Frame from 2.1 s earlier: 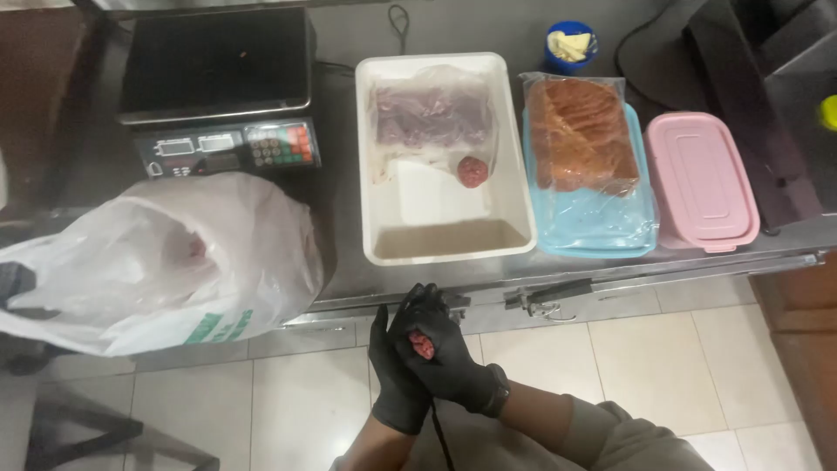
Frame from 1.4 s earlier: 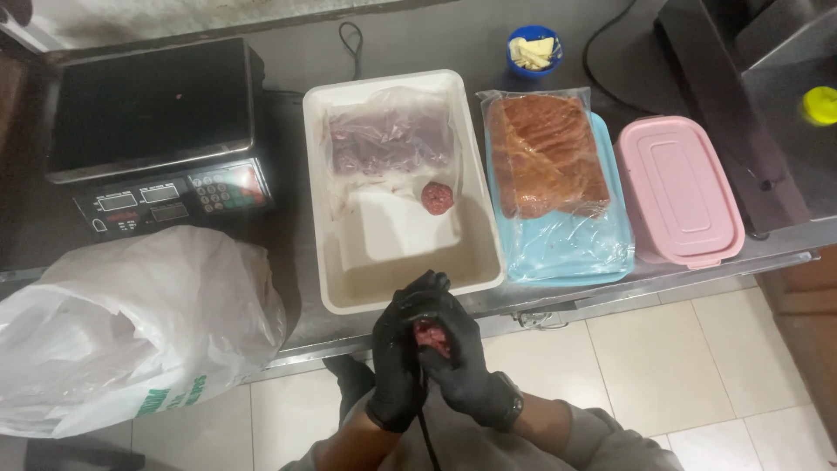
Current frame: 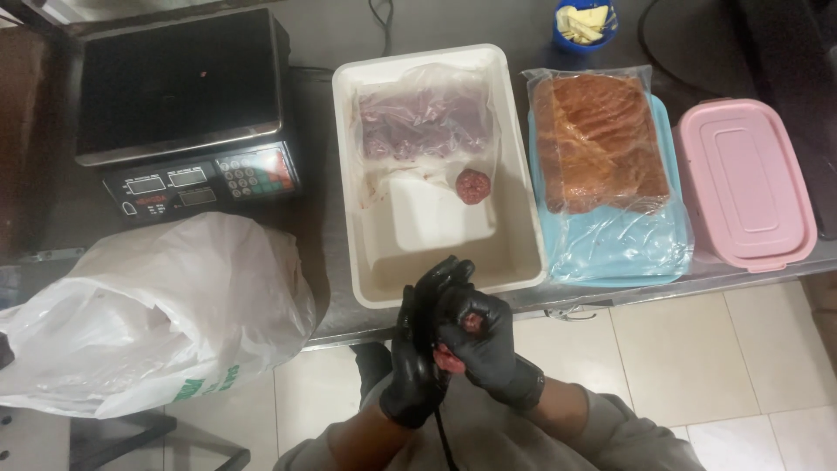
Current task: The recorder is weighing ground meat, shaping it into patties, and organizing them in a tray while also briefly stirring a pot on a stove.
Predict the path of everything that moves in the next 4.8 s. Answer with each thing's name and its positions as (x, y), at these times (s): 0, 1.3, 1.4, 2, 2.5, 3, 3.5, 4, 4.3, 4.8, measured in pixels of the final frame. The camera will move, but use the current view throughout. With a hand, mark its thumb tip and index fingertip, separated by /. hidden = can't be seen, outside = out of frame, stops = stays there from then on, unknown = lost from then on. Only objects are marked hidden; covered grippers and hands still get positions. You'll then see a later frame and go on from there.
ground meat ball: (455, 343) (436, 351) (437, 353) (443, 330) (445, 278) (439, 182) (408, 169) stops
white plastic bag: (170, 314) (170, 314) (170, 314) (170, 314) (170, 314) (170, 314) (170, 314) (170, 314) (176, 304) (205, 285)
left hand: (407, 290)/(453, 263) (399, 290)/(449, 266) (400, 287)/(451, 268) (447, 318)/(462, 297) (439, 238)/(445, 269) (446, 186)/(439, 162) (317, 369)/(307, 331) (48, 393)/(9, 365) (144, 369)/(134, 358) (194, 257)/(197, 251)
right hand: (444, 324)/(450, 335) (443, 335)/(418, 319) (437, 343)/(411, 311) (442, 327)/(425, 291) (508, 352)/(491, 283) (571, 345)/(542, 311) (444, 339)/(430, 325) (294, 372)/(271, 366) (205, 340)/(202, 335) (170, 268)/(172, 255)

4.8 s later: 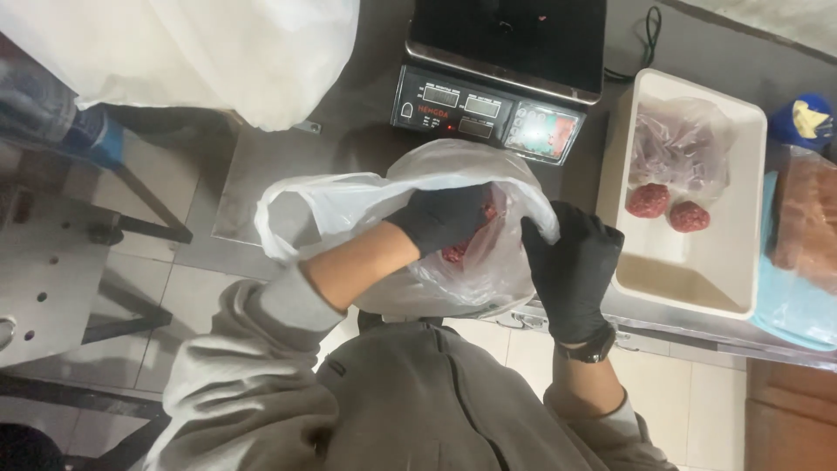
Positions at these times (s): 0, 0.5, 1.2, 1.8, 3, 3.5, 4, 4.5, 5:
portion of ground meat: hidden hidden hidden hidden (432, 244) (447, 256) (470, 276) (571, 38) (616, 21)
white plastic bag: (445, 229) (454, 229) (451, 231) (454, 235) (455, 241) (471, 237) stops
left hand: (492, 209)/(480, 200) (507, 199)/(502, 194) (417, 224)/(423, 220) (397, 230)/(408, 226) (405, 206)/(431, 202) (459, 259)/(429, 220) (419, 238)/(452, 229) outside (528, 21)/(526, 12)
right hand: (526, 222)/(543, 213) (551, 236)/(561, 223) (558, 234)/(570, 214) (564, 235)/(574, 219) (569, 247)/(576, 221) (479, 313)/(476, 289) (466, 289)/(488, 261) (591, 320)/(607, 312) (618, 378)/(618, 371)

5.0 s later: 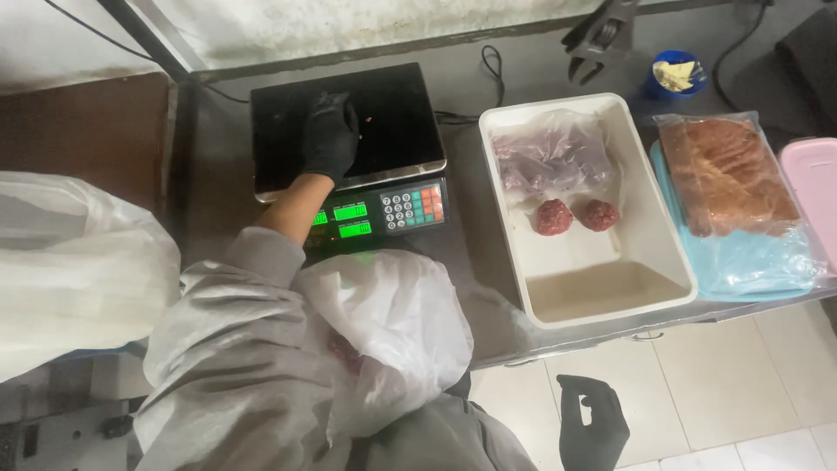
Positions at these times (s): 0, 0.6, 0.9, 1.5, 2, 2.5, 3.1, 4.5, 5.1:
portion of ground meat: (283, 161) (317, 127) (317, 127) (317, 127) (323, 110) (326, 102) (340, 121) (291, 138) (291, 138)
left hand: (348, 106)/(344, 99) (346, 60)/(327, 32) (194, 244)/(221, 211) (327, 334)/(328, 331) (343, 111)/(337, 107) (360, 114)/(358, 117) (339, 103)/(338, 103) (263, 305)/(268, 279) (255, 187)/(259, 170)
right hand: (568, 386)/(564, 380) (544, 368)/(540, 361) (542, 355)/(535, 349) (508, 363)/(501, 358) (543, 380)/(536, 371) (537, 377)/(533, 370) (536, 371)/(530, 364) (498, 353)/(490, 352) (495, 353)/(489, 351)

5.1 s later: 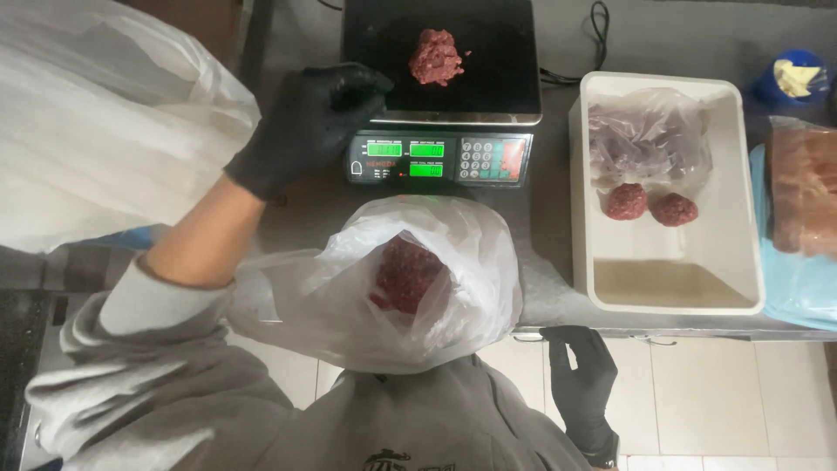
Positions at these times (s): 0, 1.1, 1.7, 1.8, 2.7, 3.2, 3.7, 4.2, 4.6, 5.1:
portion of ground meat: (435, 58) (478, 62) (494, 153) (550, 263) outside outside outside outside outside outside
left hand: (378, 104)/(385, 86) (480, 77)/(475, 63) (494, 83)/(511, 113) (540, 190)/(569, 218) outside outside outside outside outside outside
right hand: (555, 335)/(550, 331) (574, 380)/(569, 372) (563, 311)/(548, 306) (591, 288)/(562, 266) outside outside outside outside outside outside

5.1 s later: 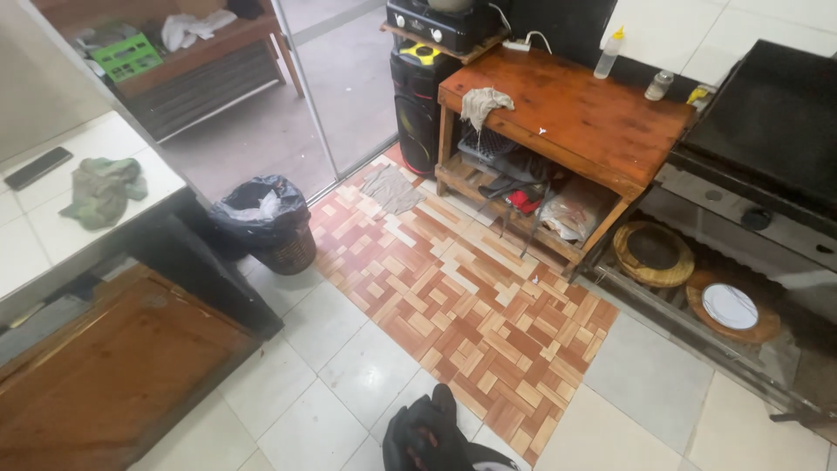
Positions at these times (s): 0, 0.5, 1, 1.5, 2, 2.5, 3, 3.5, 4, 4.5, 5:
portion of ground meat: (435, 417) (418, 275) (444, 162) (473, 132) (498, 174) (489, 172) (491, 153) (492, 156) (491, 158) (490, 159) (500, 183)
beige cloth rag: (485, 105) (485, 105) (485, 105) (485, 105) (493, 149) (448, 16) outside (440, 15) (444, 17) (451, 24) (510, 44)
metal pot of chopped vegetables: hidden hidden hidden hidden outside outside outside outside outside (442, 2) (476, 18)
left hand: (427, 393)/(430, 404) (418, 253)/(423, 249) (414, 162)/(430, 166) (443, 118)/(444, 120) (487, 155)/(489, 155) (443, 23)/(446, 11) outside (443, 4)/outside (448, 0)/outside (456, 3)/outside (500, 42)/(511, 20)
right hand: (406, 424)/(408, 423) (412, 255)/(411, 260) (451, 152)/(442, 154) (483, 125)/(476, 124) (514, 167)/(510, 166) (505, 166)/(501, 165) (505, 147)/(501, 146) (507, 151)/(503, 150) (505, 153)/(500, 151) (505, 154)/(500, 152) (513, 183)/(511, 180)

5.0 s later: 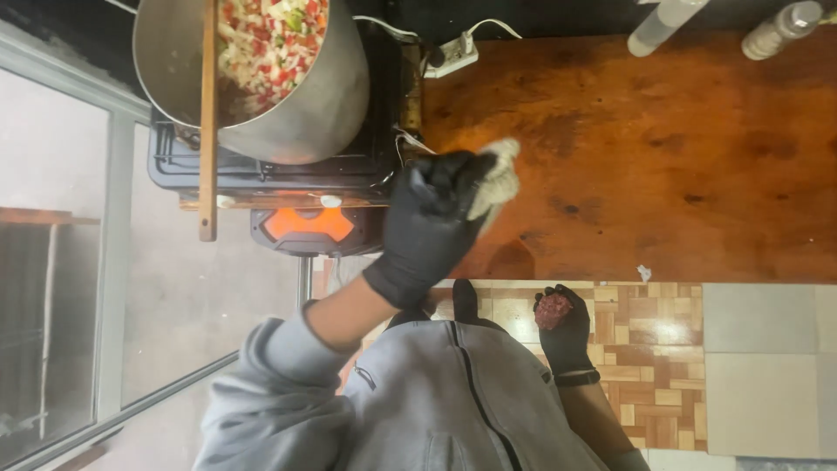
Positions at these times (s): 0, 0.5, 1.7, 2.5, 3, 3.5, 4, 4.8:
portion of ground meat: (552, 310) outside outside outside outside outside hidden outside
beige cloth rag: (494, 178) (561, 259) hidden hidden hidden hidden hidden hidden
left hand: (485, 205)/(495, 160) (610, 422)/(613, 426) outside outside outside outside unknown
right hand: (573, 301)/(562, 294) (632, 467)/(631, 454) outside outside outside unknown

